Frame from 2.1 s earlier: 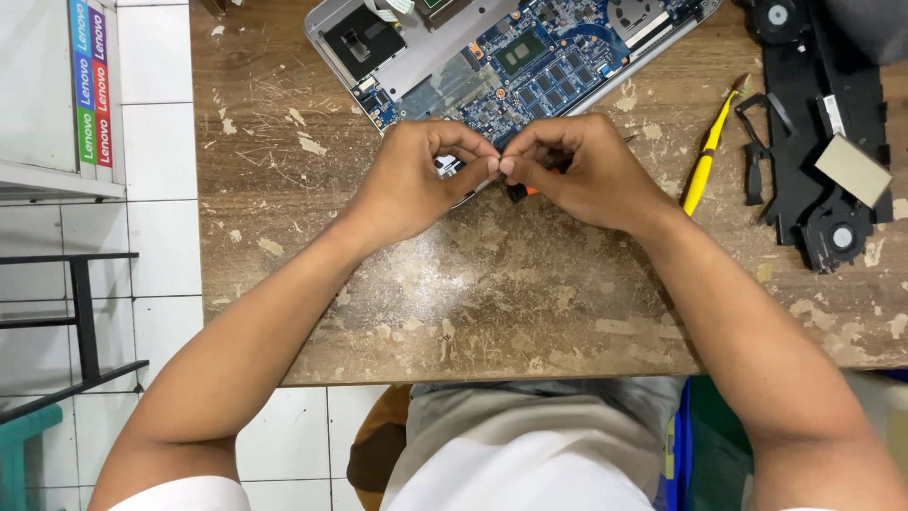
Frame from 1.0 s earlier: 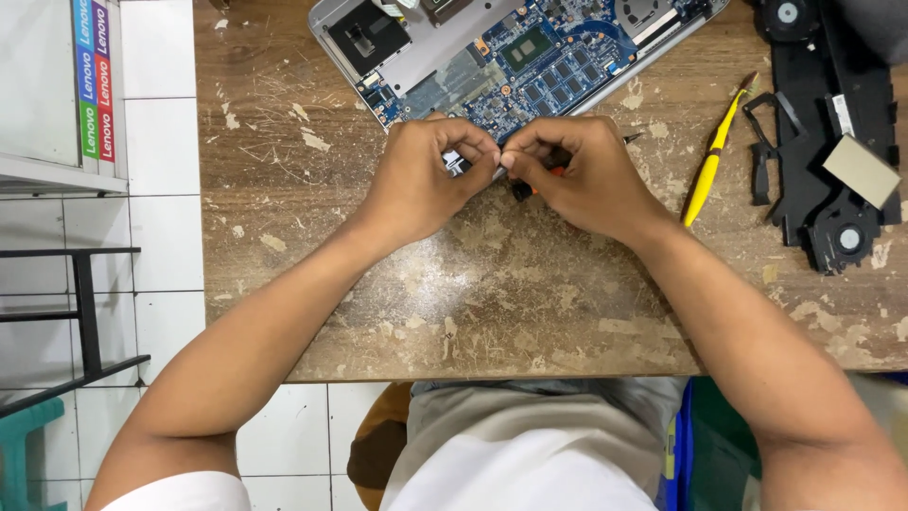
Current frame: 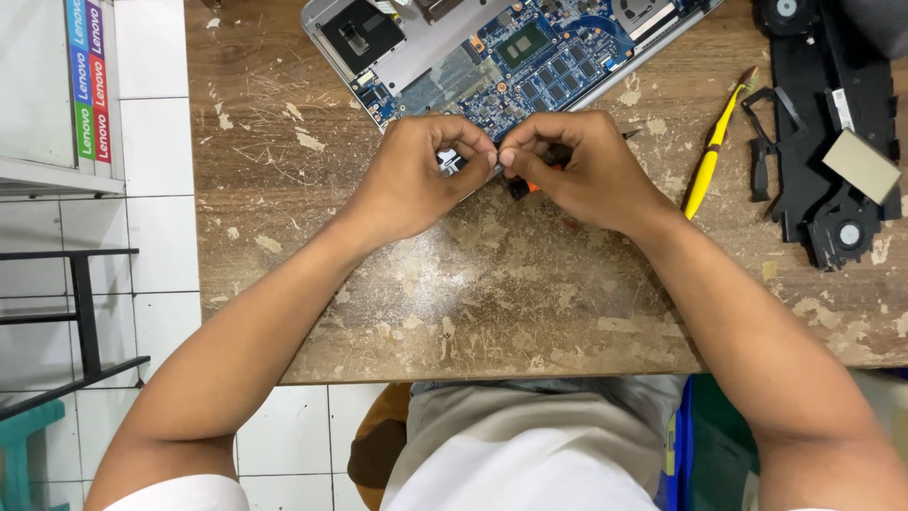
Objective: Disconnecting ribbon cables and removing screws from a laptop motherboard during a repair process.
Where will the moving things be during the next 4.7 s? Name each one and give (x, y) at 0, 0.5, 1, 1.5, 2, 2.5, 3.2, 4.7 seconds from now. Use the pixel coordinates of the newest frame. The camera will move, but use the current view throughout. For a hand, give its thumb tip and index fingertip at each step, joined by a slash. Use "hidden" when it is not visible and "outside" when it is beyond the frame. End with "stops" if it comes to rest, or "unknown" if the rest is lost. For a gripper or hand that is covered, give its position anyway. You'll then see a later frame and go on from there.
yellow toothbrush: (714, 145) (714, 145) (714, 145) (714, 145) (712, 145) (707, 127) (581, 148) (665, 177)
left hand: (492, 164)/(499, 166) (493, 168)/(500, 167) (492, 176)/(493, 169) (480, 175)/(491, 166) (471, 171)/(482, 162) (484, 169)/(487, 164) (488, 170)/(494, 168) (497, 175)/(500, 167)
right hand: (506, 157)/(494, 164) (504, 162)/(493, 169) (505, 166)/(498, 164) (554, 142)/(572, 144) (713, 105)/(759, 110) (704, 127)/(720, 99) (542, 162)/(545, 156) (655, 135)/(686, 147)

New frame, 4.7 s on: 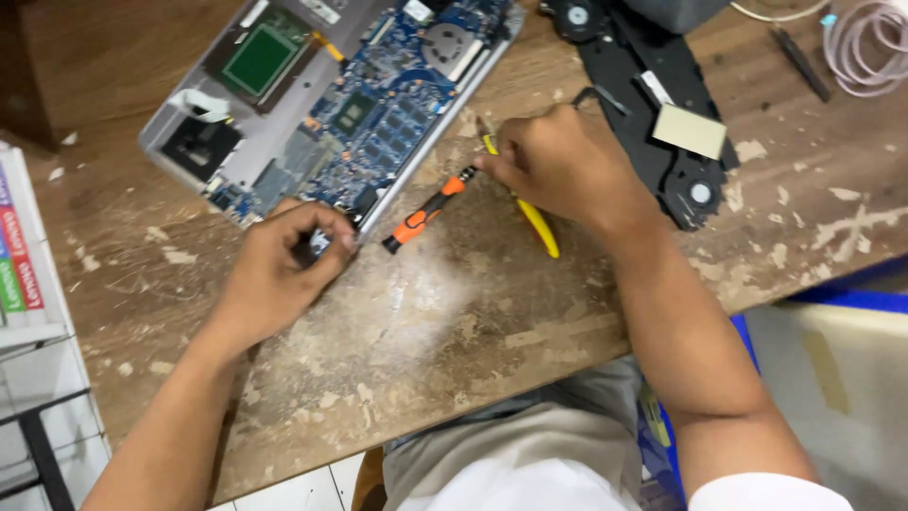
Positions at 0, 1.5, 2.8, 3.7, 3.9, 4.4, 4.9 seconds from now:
yellow toothbrush: (519, 192) (475, 177) stops
black tweezers: (802, 64) (368, 209) (382, 197) stops
left hand: (352, 244)/(353, 236) (338, 227)/(335, 220) (329, 233)/(339, 227) (334, 236)/(342, 230) (332, 240)/(342, 231) (324, 233)/(336, 224) (323, 232)/(336, 224)
right hand: (492, 159)/(524, 161) (337, 215)/(328, 216) (338, 217)/(330, 221) (338, 224)/(334, 227) (339, 225)/(337, 230) (336, 219)/(333, 224) (334, 218)/(329, 222)

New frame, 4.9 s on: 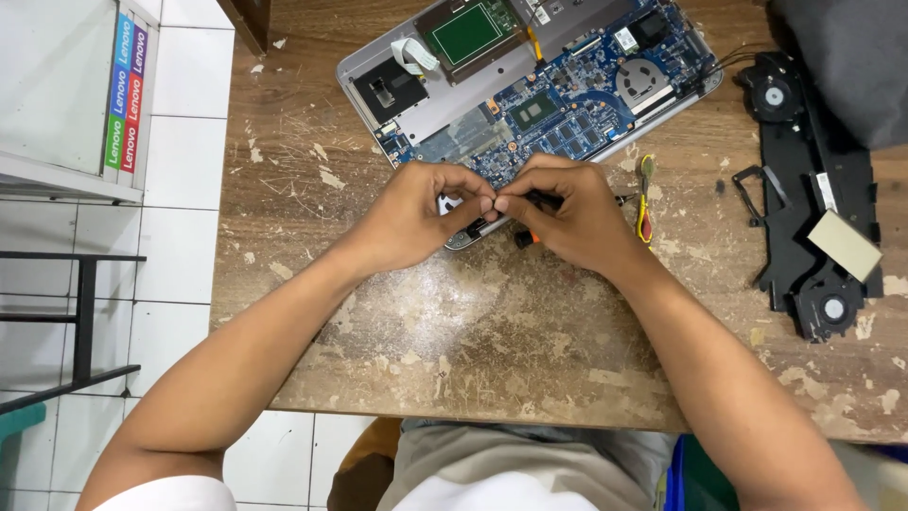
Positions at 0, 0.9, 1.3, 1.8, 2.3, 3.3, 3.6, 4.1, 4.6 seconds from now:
right hand: (498, 199)/(493, 201) (518, 195)/(493, 180) (534, 213)/(523, 184) (526, 217)/(517, 195) (515, 207)/(517, 195) (507, 221)/(507, 229) (511, 220)/(511, 226) (512, 216)/(512, 222) (505, 219)/(502, 228)

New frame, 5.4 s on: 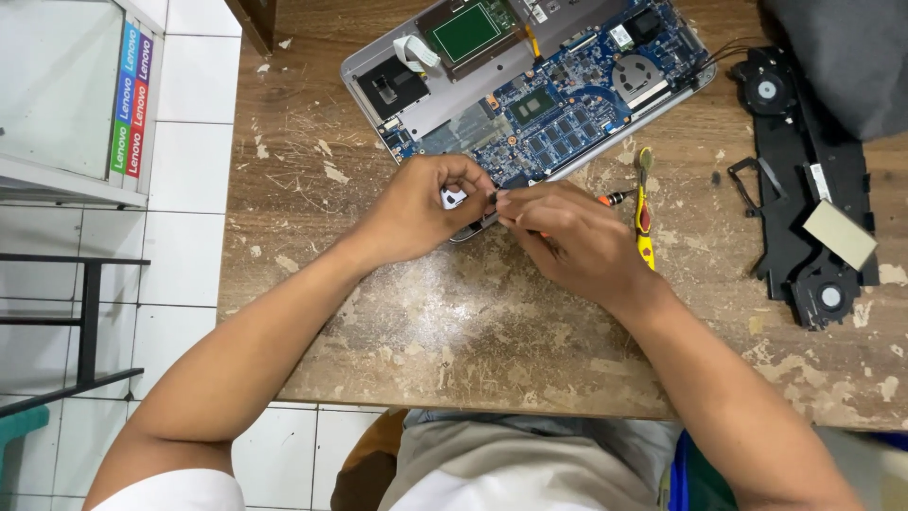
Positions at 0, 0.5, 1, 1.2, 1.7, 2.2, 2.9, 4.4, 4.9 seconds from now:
right hand: (503, 216)/(510, 217) (507, 211)/(512, 215) (507, 210)/(509, 211) (506, 208)/(509, 221) (511, 209)/(510, 223) (513, 201)/(513, 214) (517, 204)/(518, 211) (514, 205)/(520, 215) (519, 202)/(525, 205)

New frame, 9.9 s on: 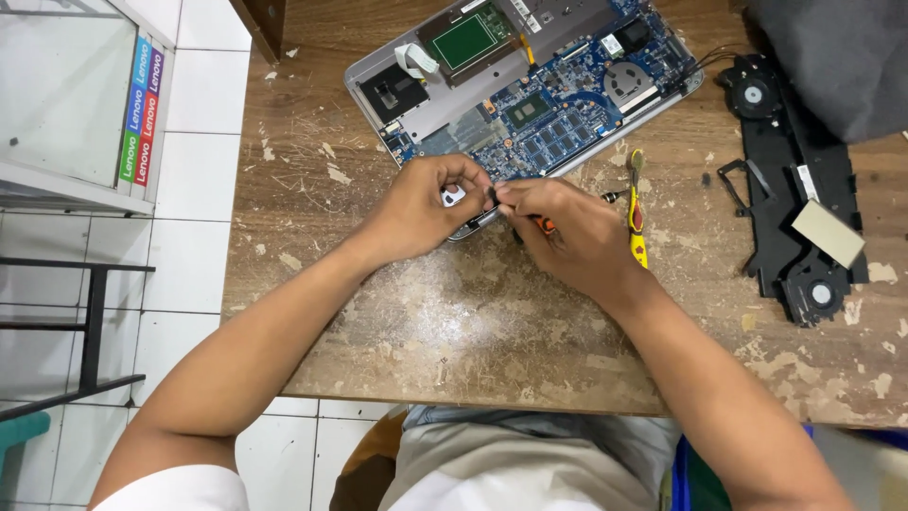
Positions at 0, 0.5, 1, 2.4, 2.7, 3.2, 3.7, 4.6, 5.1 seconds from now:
black tweezers: hidden hidden hidden (527, 197) (525, 197) (523, 204) (525, 217) (512, 206) (536, 204)
right hand: (502, 206)/(511, 209) (509, 202)/(515, 215) (511, 208)/(515, 211) (500, 196)/(510, 178) (500, 199)/(504, 176) (502, 204)/(501, 181) (498, 204)/(502, 201) (506, 206)/(508, 209) (508, 196)/(510, 196)

